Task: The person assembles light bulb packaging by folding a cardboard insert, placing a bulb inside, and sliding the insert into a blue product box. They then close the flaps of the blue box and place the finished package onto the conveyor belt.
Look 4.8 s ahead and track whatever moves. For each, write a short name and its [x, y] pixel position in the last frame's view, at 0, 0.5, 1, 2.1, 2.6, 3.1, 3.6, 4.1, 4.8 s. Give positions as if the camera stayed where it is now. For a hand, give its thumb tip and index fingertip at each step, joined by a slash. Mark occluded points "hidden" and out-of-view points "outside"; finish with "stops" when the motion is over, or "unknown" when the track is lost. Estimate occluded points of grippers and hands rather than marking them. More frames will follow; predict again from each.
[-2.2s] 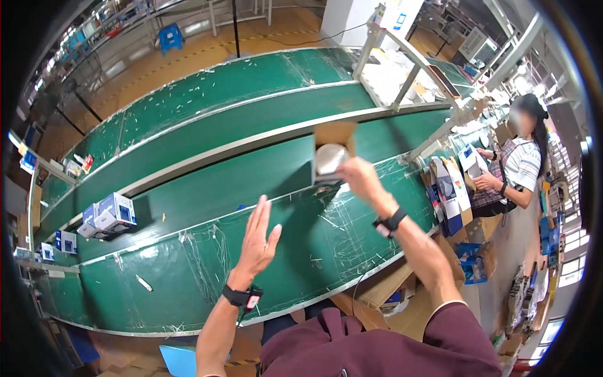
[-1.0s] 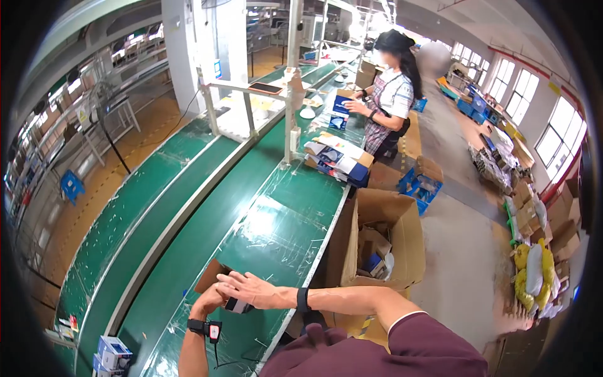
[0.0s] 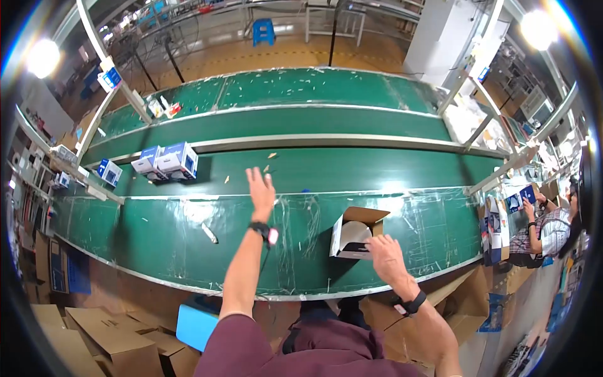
blue light bulb box: [356, 236] [351, 243] [358, 251] [348, 257] [351, 258] [350, 254] [337, 241] [258, 202] [182, 154]
left hand: [267, 180]/[257, 173] [341, 267]/[340, 252] [348, 273]/[345, 270] [350, 279]/[349, 255] [338, 281]/[340, 260] [340, 277]/[341, 261] [352, 242]/[327, 220] [264, 203]/[246, 179] [186, 149]/[174, 140]
right hand: [369, 248]/[369, 244] [349, 264]/[351, 247] [366, 272]/[367, 269] [355, 275]/[345, 248] [355, 274]/[347, 265] [358, 273]/[360, 254] [342, 258]/[344, 243] [342, 269]/[346, 259] [220, 190]/[224, 177]

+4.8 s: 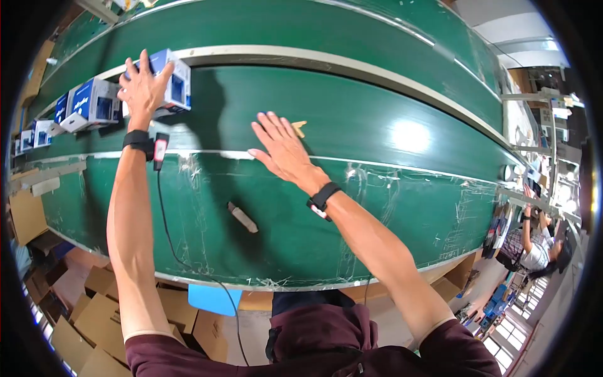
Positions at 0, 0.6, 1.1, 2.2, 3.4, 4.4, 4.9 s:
blue light bulb box: [164, 85] [152, 104] [152, 104] [152, 104] hidden hidden hidden
blue light bulb box: hidden hidden hidden [545, 229] [532, 182] [514, 193] [483, 262]
left hand: [169, 66]/[143, 51] [283, 86]/[282, 55] [398, 258]/[389, 238] [426, 263]/[423, 245] [484, 212]/[478, 204] [498, 183]/[498, 178] [460, 261]/[463, 250]
right hand: [252, 154]/[257, 126] [457, 214]/[459, 207] [462, 236]/[470, 228] [438, 271]/[443, 264] [533, 181]/[536, 180] [511, 223]/[509, 217] [469, 236]/[466, 227]

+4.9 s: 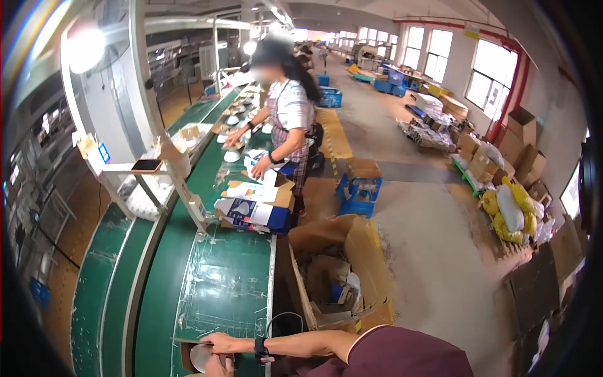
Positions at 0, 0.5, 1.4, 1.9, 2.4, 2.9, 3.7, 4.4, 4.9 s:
blue light bulb box: [204, 356] outside outside outside outside outside outside outside outside
left hand: [231, 360]/[219, 354] outside outside outside outside outside outside outside outside
right hand: [202, 349]/[202, 342] [190, 369]/[180, 361] outside outside outside outside outside outside outside

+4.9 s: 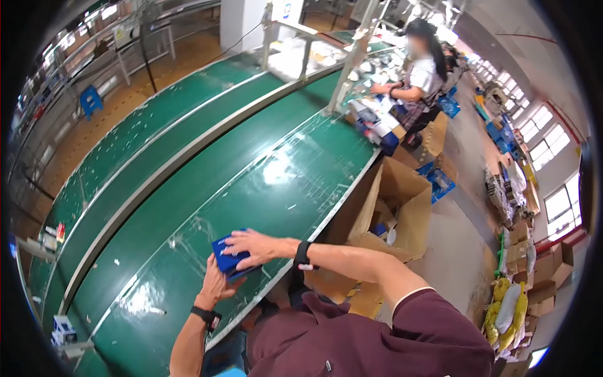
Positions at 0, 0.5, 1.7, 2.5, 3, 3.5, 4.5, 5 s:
blue light bulb box: [235, 255] [238, 253] [166, 254] [103, 279] [97, 286] stops
left hand: [243, 282]/[243, 259] [242, 280]/[238, 264] [169, 253]/[145, 238] [93, 270]/[79, 270] [241, 261]/[230, 246] unknown
right hand: [241, 271]/[226, 253] [256, 267]/[245, 259] [217, 259]/[217, 247] [235, 257]/[229, 241] [274, 265]/[269, 255] unknown

